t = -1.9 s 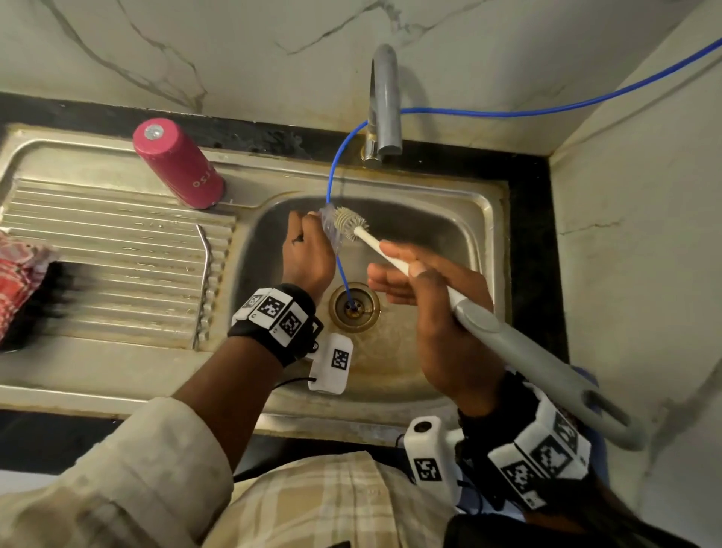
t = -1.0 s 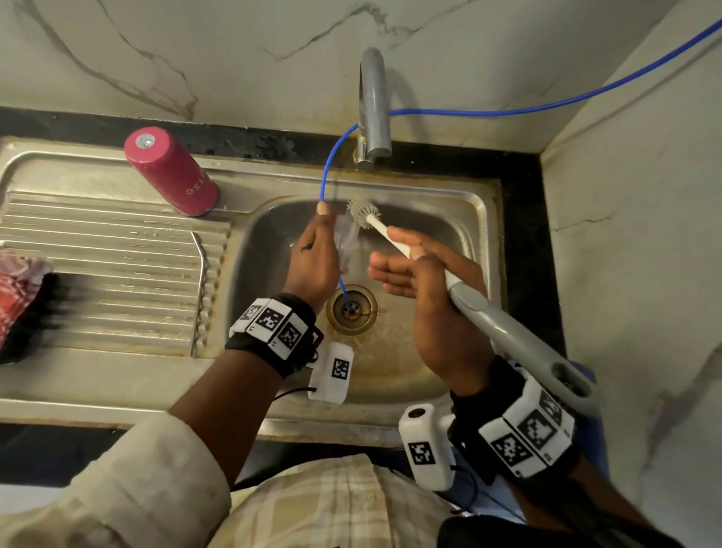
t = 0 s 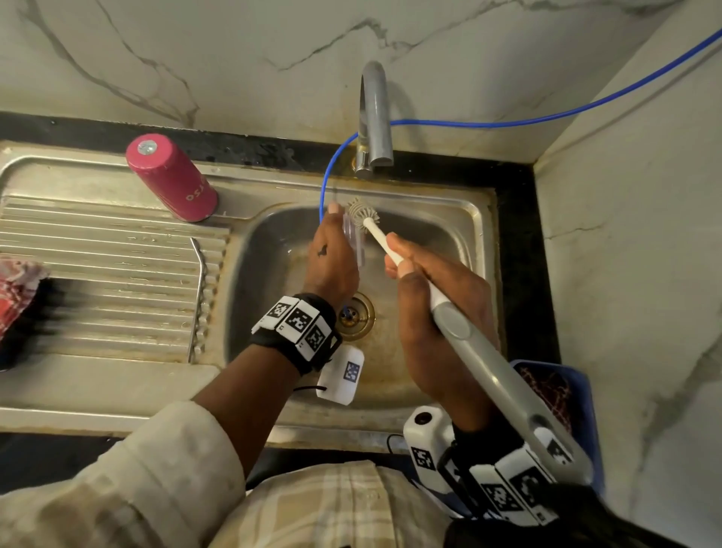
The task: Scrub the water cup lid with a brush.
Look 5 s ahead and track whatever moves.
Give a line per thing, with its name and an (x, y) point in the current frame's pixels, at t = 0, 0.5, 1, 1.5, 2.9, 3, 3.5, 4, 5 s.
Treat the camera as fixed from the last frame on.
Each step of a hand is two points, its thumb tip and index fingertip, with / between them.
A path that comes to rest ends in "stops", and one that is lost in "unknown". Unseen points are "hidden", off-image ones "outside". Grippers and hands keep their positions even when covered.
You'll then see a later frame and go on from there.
clear plastic cup lid: (354, 237) (347, 227) (350, 232) (342, 232) (344, 260) (332, 243) (321, 222) (335, 224) (330, 229)
grey and white bottle brush: (444, 312) (456, 316) (435, 303) (512, 270) (531, 290) (532, 289) (484, 309) (475, 316) (468, 297)
left hand: (331, 205)/(355, 219) (325, 200)/(339, 223) (328, 205)/(342, 229) (324, 194)/(355, 215) (350, 225)/(371, 258) (339, 209)/(362, 240) (322, 205)/(351, 209) (314, 210)/(354, 216) (303, 212)/(335, 219)
right hand: (412, 266)/(397, 235) (416, 264)/(396, 234) (398, 259)/(386, 230) (461, 226)/(428, 217) (483, 253)/(438, 239) (485, 253)/(440, 237) (441, 265)/(414, 238) (439, 269)/(415, 246) (430, 262)/(401, 244)

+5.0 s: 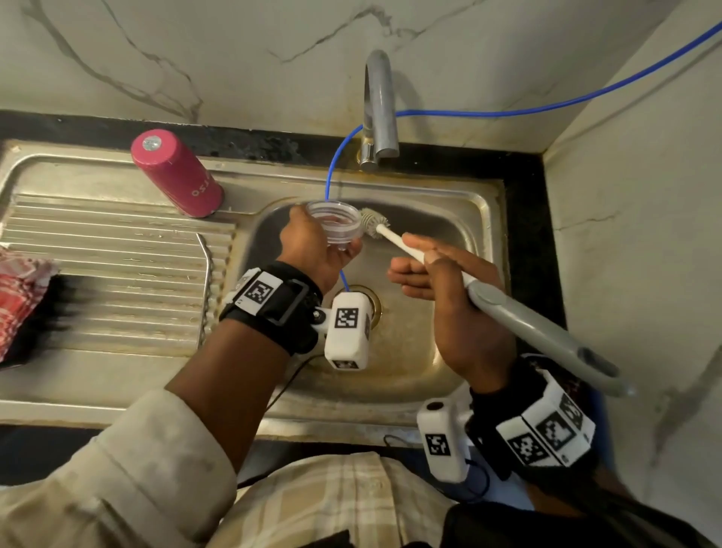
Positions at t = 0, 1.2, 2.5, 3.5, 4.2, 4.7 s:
clear plastic cup lid: (335, 223) (348, 227) (356, 228) (361, 218) (357, 213) (348, 220)
grey and white bottle brush: (476, 290) (512, 324) (476, 315) (493, 276) (539, 279) (545, 274)
left hand: (308, 206)/(340, 213) (346, 213)/(375, 226) (319, 194)/(362, 215) (336, 185)/(351, 212) (350, 181)/(354, 198) (349, 195)/(337, 183)
right hand: (437, 254)/(407, 236) (468, 280)/(425, 263) (440, 264)/(410, 241) (445, 228)/(407, 212) (486, 230)/(438, 218) (487, 231)/(439, 227)

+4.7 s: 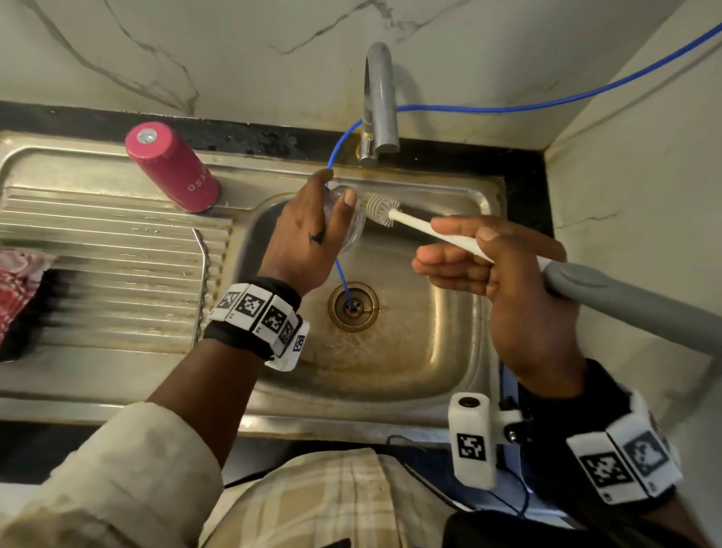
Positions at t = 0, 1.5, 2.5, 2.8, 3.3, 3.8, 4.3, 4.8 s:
clear plastic cup lid: (346, 217) (362, 228) (361, 223) (365, 213) (372, 209) (354, 213) (344, 210) (362, 218)
grey and white bottle brush: (547, 273) (471, 316) (460, 281) (470, 274) (468, 249) (469, 266) (446, 287) (448, 264)
left hand: (348, 191)/(336, 178) (334, 193)/(364, 212) (342, 184)/(359, 212) (355, 193)/(360, 205) (356, 186)/(369, 197) (334, 178)/(349, 198) (323, 176)/(333, 192) (337, 179)/(347, 197)
right hand: (489, 229)/(440, 225) (434, 266)/(418, 232) (420, 237)/(407, 214) (427, 227)/(405, 211) (428, 214)/(402, 212) (422, 228)/(400, 219) (408, 244)/(388, 235) (415, 230)/(393, 240)

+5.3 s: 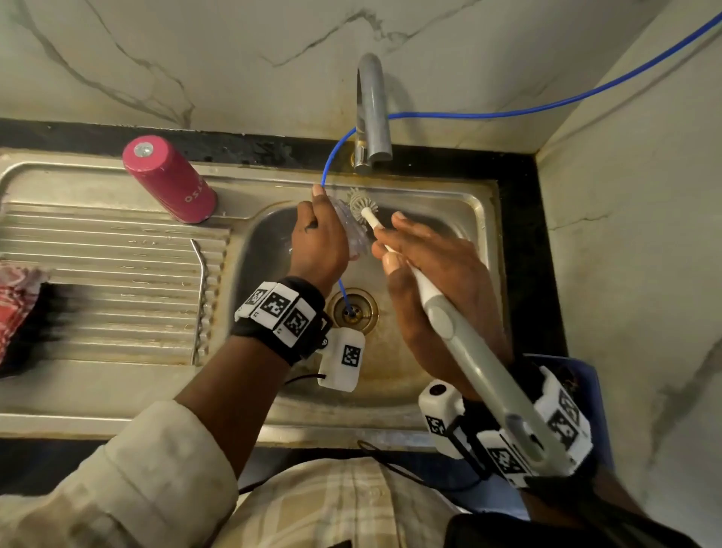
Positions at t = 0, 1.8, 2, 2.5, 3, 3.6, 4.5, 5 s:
clear plastic cup lid: (349, 227) (309, 195) (317, 202) (338, 208) (335, 222) (348, 230) (336, 220) (318, 215)
grey and white bottle brush: (437, 308) (445, 303) (441, 291) (483, 281) (489, 283) (436, 292) (426, 276) (419, 299)
left hand: (313, 185)/(336, 203) (274, 181)/(281, 187) (275, 184)/(288, 185) (339, 195)/(317, 183) (332, 229)/(316, 189) (335, 198)/(334, 221) (310, 190)/(316, 208) (285, 189)/(300, 204)
right hand: (395, 262)/(387, 235) (405, 248)/(383, 219) (402, 248)/(381, 229) (439, 230)/(411, 217) (439, 238)/(409, 226) (402, 249)/(375, 244) (394, 238)/(368, 249) (385, 253)/(362, 272)

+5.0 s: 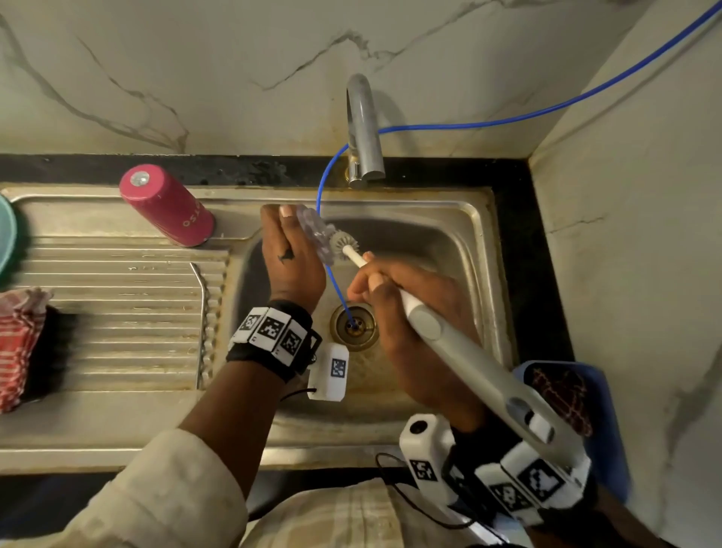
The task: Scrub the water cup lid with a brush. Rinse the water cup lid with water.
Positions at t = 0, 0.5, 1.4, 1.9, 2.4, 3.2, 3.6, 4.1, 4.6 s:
clear plastic cup lid: (315, 234) (307, 228) (357, 244) (361, 253) (324, 237) (370, 244) (365, 250) (364, 253) (320, 261)
grey and white bottle brush: (420, 316) (413, 328) (487, 298) (460, 304) (432, 355) (524, 237) (529, 255) (543, 252) (534, 248)
left hand: (281, 210)/(297, 224) (265, 208)/(283, 215) (350, 212)/(348, 232) (349, 223)/(347, 242) (291, 208)/(308, 227) (337, 196)/(355, 212) (334, 203)/(354, 218) (330, 204)/(347, 221) (286, 218)/(327, 242)
right hand: (383, 273)/(362, 292) (375, 280)/(362, 301) (432, 260)/(410, 282) (420, 264)/(398, 282) (392, 296)/(374, 309) (502, 236)/(507, 233) (535, 267)/(525, 243) (537, 240)/(534, 232) (353, 223)/(371, 172)

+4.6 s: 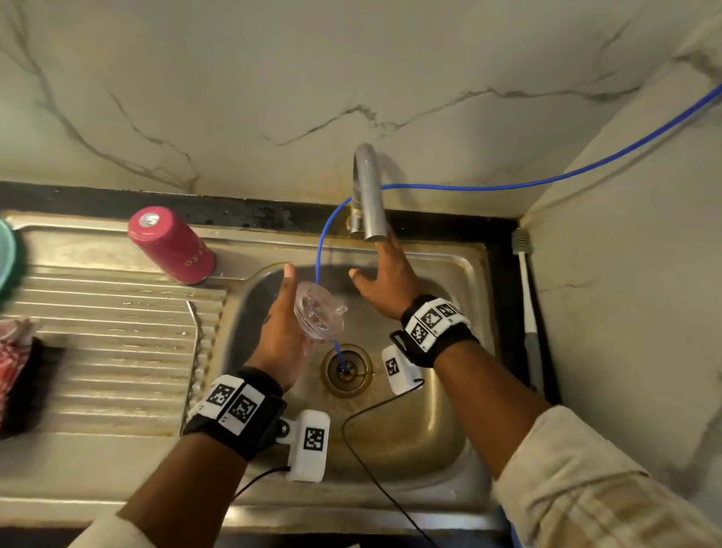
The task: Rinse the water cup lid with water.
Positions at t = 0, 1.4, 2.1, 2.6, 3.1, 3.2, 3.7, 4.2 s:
clear plastic cup lid: (319, 311) (384, 283) (359, 291) (366, 287) (355, 263) (351, 264) (364, 282) (357, 284)
left hand: (289, 270)/(327, 291) (383, 277)/(388, 276) (354, 294)/(362, 278) (351, 272)/(366, 272) (330, 268)/(349, 259) (327, 273)/(345, 262) (338, 290)/(356, 271) (330, 288)/(344, 271)
right hand: (352, 273)/(372, 225) (406, 254)/(375, 277) (385, 258)/(365, 274) (392, 254)/(371, 265) (382, 242)/(363, 256) (377, 244)/(360, 256) (391, 265)/(374, 272) (387, 267)/(367, 273)

